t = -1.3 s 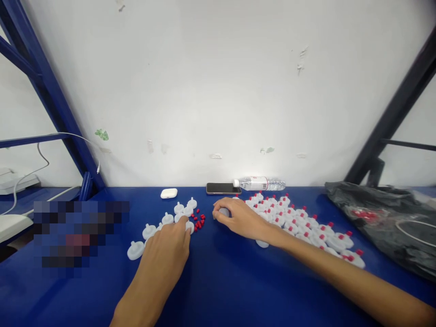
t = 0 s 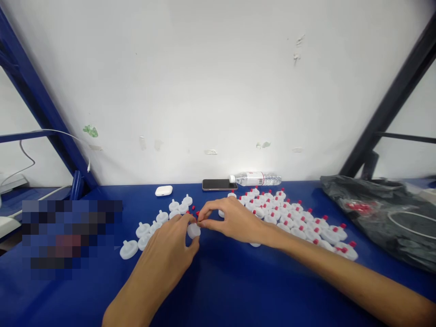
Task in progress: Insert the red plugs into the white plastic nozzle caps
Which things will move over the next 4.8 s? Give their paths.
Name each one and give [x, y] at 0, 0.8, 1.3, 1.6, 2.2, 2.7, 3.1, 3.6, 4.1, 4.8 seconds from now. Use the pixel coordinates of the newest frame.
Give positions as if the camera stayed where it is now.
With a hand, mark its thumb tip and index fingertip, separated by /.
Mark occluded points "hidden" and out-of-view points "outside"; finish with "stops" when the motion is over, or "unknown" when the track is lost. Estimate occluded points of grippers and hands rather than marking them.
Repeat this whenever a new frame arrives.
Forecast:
white plastic nozzle cap: [193, 231] [205, 210] [207, 216] [207, 220] [218, 189] [231, 227] hidden hidden hidden hidden
white plastic nozzle cap: hidden hidden hidden hidden hidden [177, 231] [183, 236] [186, 240] [194, 230] [205, 219]
small red plug: [198, 223] hidden hidden hidden [217, 178] hidden hidden hidden hidden hidden
small red plug: hidden hidden hidden hidden [209, 224] [209, 224] [209, 226] [206, 228] [205, 224] [222, 222]
left hand: [192, 232]/[196, 229] [209, 208]/[208, 196] [203, 210]/[205, 196] [210, 215]/[210, 201] [183, 206]/[179, 196] [171, 230]/[174, 230] [179, 237]/[183, 231] [183, 242]/[190, 234] [191, 234]/[200, 231] [216, 215]/[209, 202]
right hand: [200, 224]/[198, 225] [205, 216]/[199, 214] [210, 225]/[196, 217] [210, 229]/[196, 216] [215, 197]/[209, 182] [220, 232]/[222, 226] [215, 226]/[213, 232] [208, 230]/[199, 227] [207, 229]/[203, 228] [203, 227]/[202, 216]

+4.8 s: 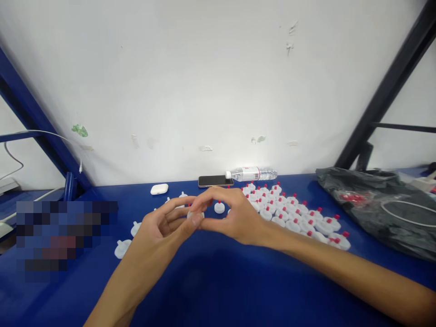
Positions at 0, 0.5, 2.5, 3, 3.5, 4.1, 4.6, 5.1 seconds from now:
white plastic nozzle cap: [196, 216] [197, 219] hidden [213, 219] stops
white plastic nozzle cap: [123, 249] [123, 249] [166, 243] [177, 235] [180, 224] [195, 226] [197, 219] [203, 236]
small red plug: [213, 219] [227, 216] hidden hidden hidden hidden hidden hidden
small red plug: hidden hidden [196, 225] [188, 226] [189, 219] hidden hidden hidden
left hand: [205, 212]/[201, 199] [207, 221]/[207, 209] [167, 246]/[176, 239] [182, 238]/[186, 235] [185, 228]/[187, 216] [202, 226]/[199, 215] [190, 220]/[192, 210] [144, 233]/[150, 229]
right hand: [193, 225]/[191, 214] [191, 228]/[188, 224] [196, 228]/[188, 225] [189, 232]/[186, 230] [187, 228]/[188, 216] [192, 241]/[179, 226] [189, 230]/[184, 218] [194, 239]/[194, 247]

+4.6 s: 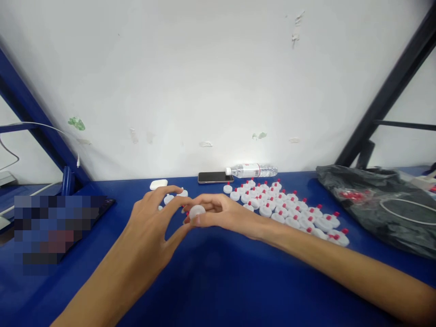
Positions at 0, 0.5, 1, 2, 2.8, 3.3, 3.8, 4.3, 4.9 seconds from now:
white plastic nozzle cap: [198, 214] [203, 232] hidden hidden [219, 231] [219, 231] [219, 231] hidden hidden
white plastic nozzle cap: hidden [140, 235] hidden hidden [186, 237] [191, 222] [189, 218] [194, 216] [198, 221]
small red plug: hidden hidden hidden hidden [193, 220] [190, 212] [190, 210] hidden hidden
left hand: [190, 215]/[192, 206] [143, 228]/[149, 225] [184, 226]/[187, 217] [185, 229]/[190, 223] [183, 236]/[186, 235] [190, 225]/[188, 229] [191, 221]/[190, 220] [192, 217]/[196, 207] [194, 222]/[200, 209]
right hand: [189, 225]/[184, 213] [194, 234]/[194, 242] [213, 227]/[196, 227] [202, 225]/[198, 224] [193, 221]/[193, 221] [194, 213]/[187, 217] [192, 208]/[188, 214] [191, 224]/[177, 204] [193, 227]/[183, 213]

